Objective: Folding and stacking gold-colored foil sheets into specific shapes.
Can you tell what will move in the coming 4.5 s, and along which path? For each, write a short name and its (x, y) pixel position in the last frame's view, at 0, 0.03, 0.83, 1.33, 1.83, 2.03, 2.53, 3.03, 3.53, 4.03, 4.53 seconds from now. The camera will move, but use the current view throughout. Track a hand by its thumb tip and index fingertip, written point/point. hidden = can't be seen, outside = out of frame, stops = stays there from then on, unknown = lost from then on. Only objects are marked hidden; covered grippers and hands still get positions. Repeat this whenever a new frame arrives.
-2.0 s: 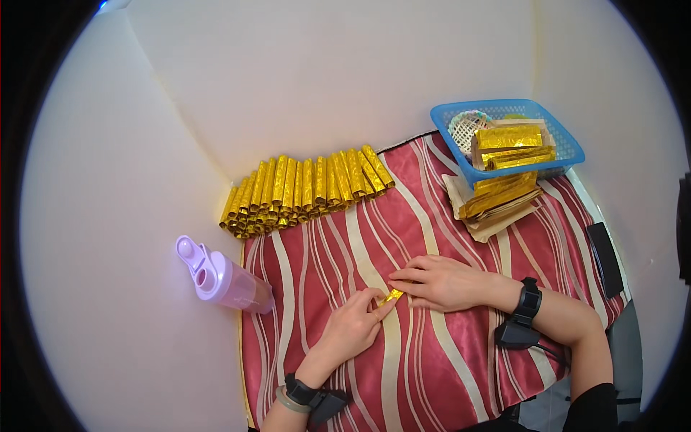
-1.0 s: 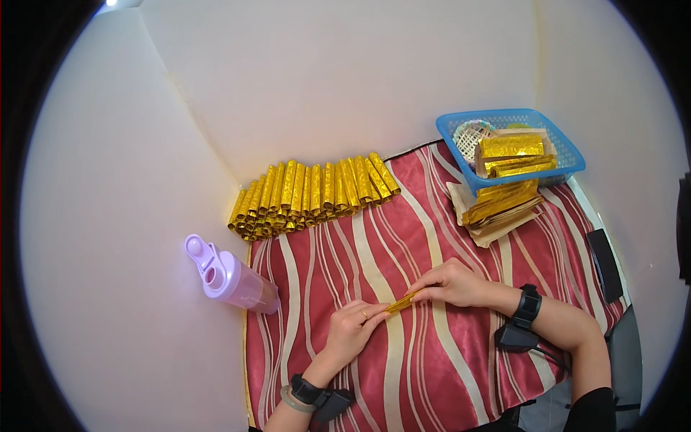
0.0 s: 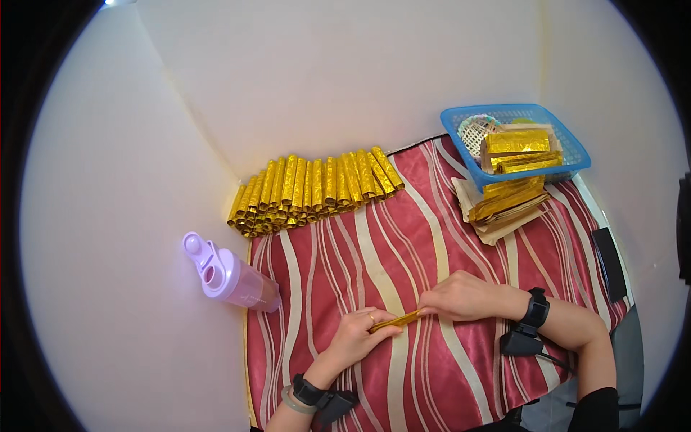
folded gold foil strip: (398, 321) (399, 319) (404, 311) (402, 310) (406, 303) (407, 298) (409, 312) (407, 317) (407, 309) (408, 312) (404, 316)
left hand: (397, 328)/(394, 320) (397, 327)/(394, 319) (380, 324)/(391, 315) (388, 327)/(397, 315) (389, 318)/(393, 306) (388, 315)/(391, 302) (406, 320)/(403, 312) (403, 322)/(399, 318) (394, 325)/(390, 318) (387, 332)/(395, 322) (387, 335)/(397, 326)
right hand: (422, 319)/(428, 307) (423, 318)/(430, 306) (436, 306)/(419, 299) (433, 308)/(416, 299) (427, 305)/(412, 291) (423, 303)/(416, 285) (421, 313)/(419, 301) (419, 313)/(412, 308) (428, 296)/(421, 292) (440, 304)/(422, 299) (435, 310)/(421, 303)

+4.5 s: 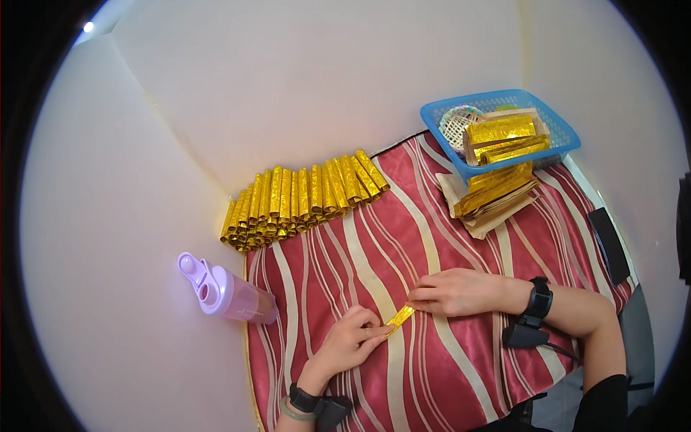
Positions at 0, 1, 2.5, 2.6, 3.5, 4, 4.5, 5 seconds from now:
folded gold foil strip: (399, 318) (402, 313) (397, 320) (397, 320) (403, 319) (407, 308) (417, 306) (418, 325)
left hand: (384, 337)/(393, 328) (361, 349)/(394, 326) (347, 365)/(381, 341) (348, 364)/(382, 341) (356, 364)/(384, 345) (388, 339)/(392, 318) (418, 314)/(407, 307) (404, 313)/(396, 281)
right hand: (431, 309)/(416, 303) (439, 341)/(414, 293) (439, 339)/(414, 291) (440, 339)/(415, 291) (446, 333)/(421, 293) (438, 312)/(415, 288) (424, 283)/(417, 266) (426, 305)/(410, 279)

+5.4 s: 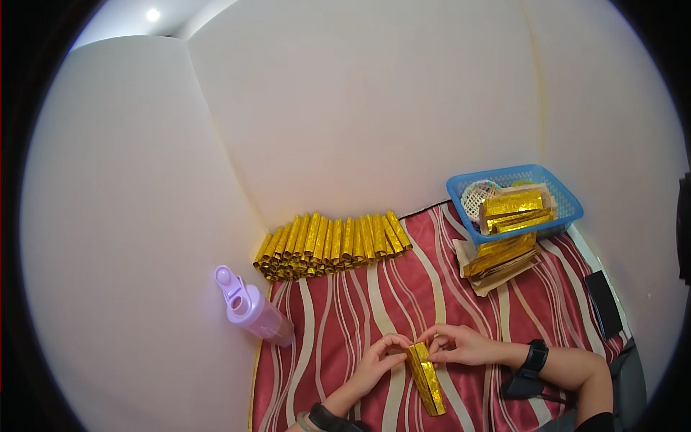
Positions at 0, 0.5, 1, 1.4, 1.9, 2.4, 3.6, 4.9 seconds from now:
folded gold foil strip: (426, 378) (425, 388) (425, 393) (423, 395) (422, 400) (413, 405) (405, 314) (413, 376)
left hand: (406, 356)/(406, 345) (409, 358)/(411, 357) (411, 362)/(415, 361) (410, 362)/(415, 362) (415, 368)/(417, 369) (417, 370)/(415, 371) (367, 326)/(364, 319) (382, 346)/(386, 342)
right hand: (430, 358)/(417, 341) (430, 357)/(419, 351) (431, 359)/(421, 355) (432, 363)/(422, 361) (431, 362)/(422, 362) (431, 366)/(424, 369) (446, 315)/(440, 313) (451, 316)/(444, 314)

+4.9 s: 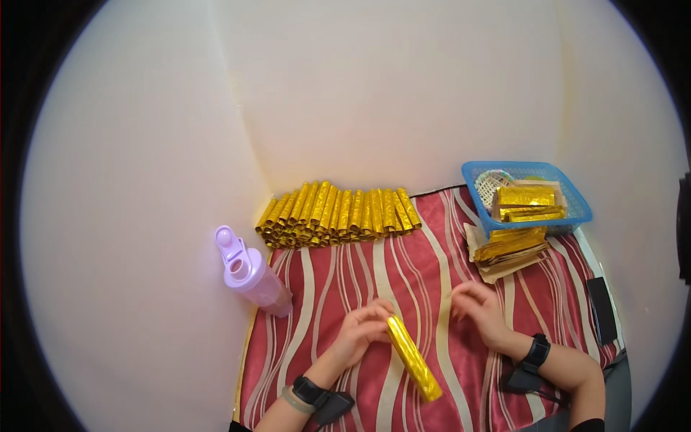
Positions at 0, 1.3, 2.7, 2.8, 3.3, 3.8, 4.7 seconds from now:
folded gold foil strip: (413, 359) (398, 391) (395, 391) (398, 390) stops
left hand: (385, 324)/(389, 320) (416, 348)/(414, 353) (419, 352)/(417, 355) (419, 350)/(418, 354) (419, 347)/(416, 353) stops
right hand: (457, 300)/(450, 297) (430, 357)/(425, 354) (429, 360)/(423, 358) (429, 359)/(423, 357) stops

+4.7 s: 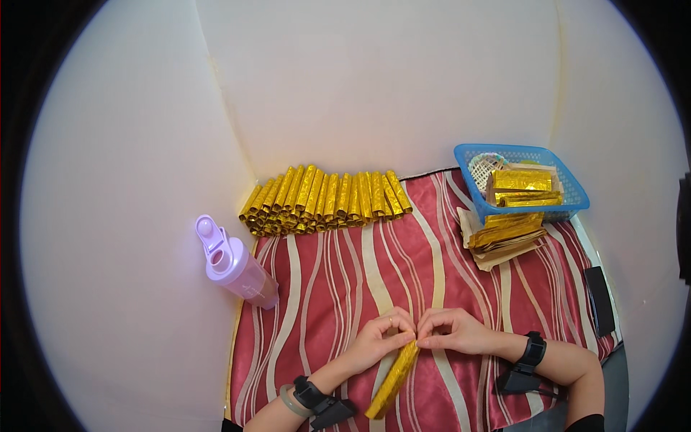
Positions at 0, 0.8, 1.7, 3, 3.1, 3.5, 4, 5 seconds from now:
folded gold foil strip: (393, 380) (410, 330) (396, 343) (308, 190) (322, 188) (329, 187) stops
left hand: (413, 340)/(412, 340) (407, 336)/(414, 308) (399, 331)/(420, 329) (305, 218)/(304, 192) (316, 216)/(321, 191) (320, 233)/(326, 224) (352, 233)/(360, 232) (420, 336)/(431, 333)
right hand: (420, 348)/(417, 346) (429, 318)/(427, 311) (431, 326)/(421, 313) (435, 294)/(427, 287) (433, 296)/(426, 290) (429, 299)/(420, 295) (429, 303)/(419, 299) (492, 250)/(491, 243)

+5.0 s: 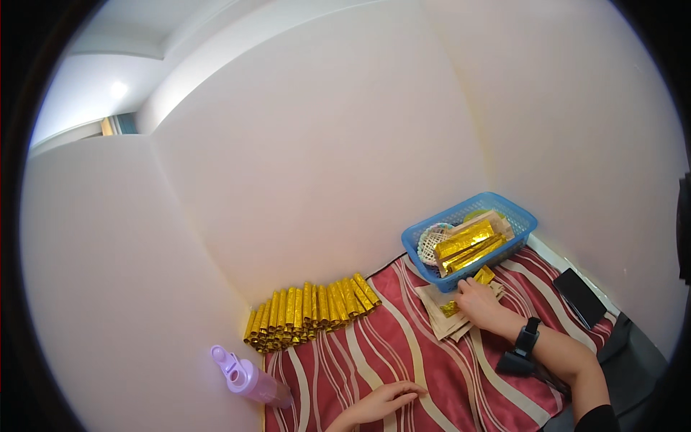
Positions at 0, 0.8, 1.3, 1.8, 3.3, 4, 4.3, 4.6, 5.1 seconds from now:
gold foil sheet with tan backing: (468, 294) (407, 363) (390, 360) (393, 365) (390, 367) (388, 365) (390, 363) (391, 365) (397, 389)
left hand: (414, 398)/(426, 392) (399, 397)/(392, 375) (371, 385)/(365, 382) (390, 400)/(383, 397) (371, 394)/(379, 387) (375, 411)/(382, 390) (379, 411)/(381, 391) (373, 414)/(374, 395) (385, 395)/(372, 375)
right hand: (462, 305)/(459, 300) (409, 398)/(406, 393) (420, 370)/(416, 361) (426, 383)/(425, 375) (420, 365)/(419, 358) (431, 409)/(418, 361) (428, 414)/(411, 370) (445, 400)/(428, 357) outside/(412, 430)

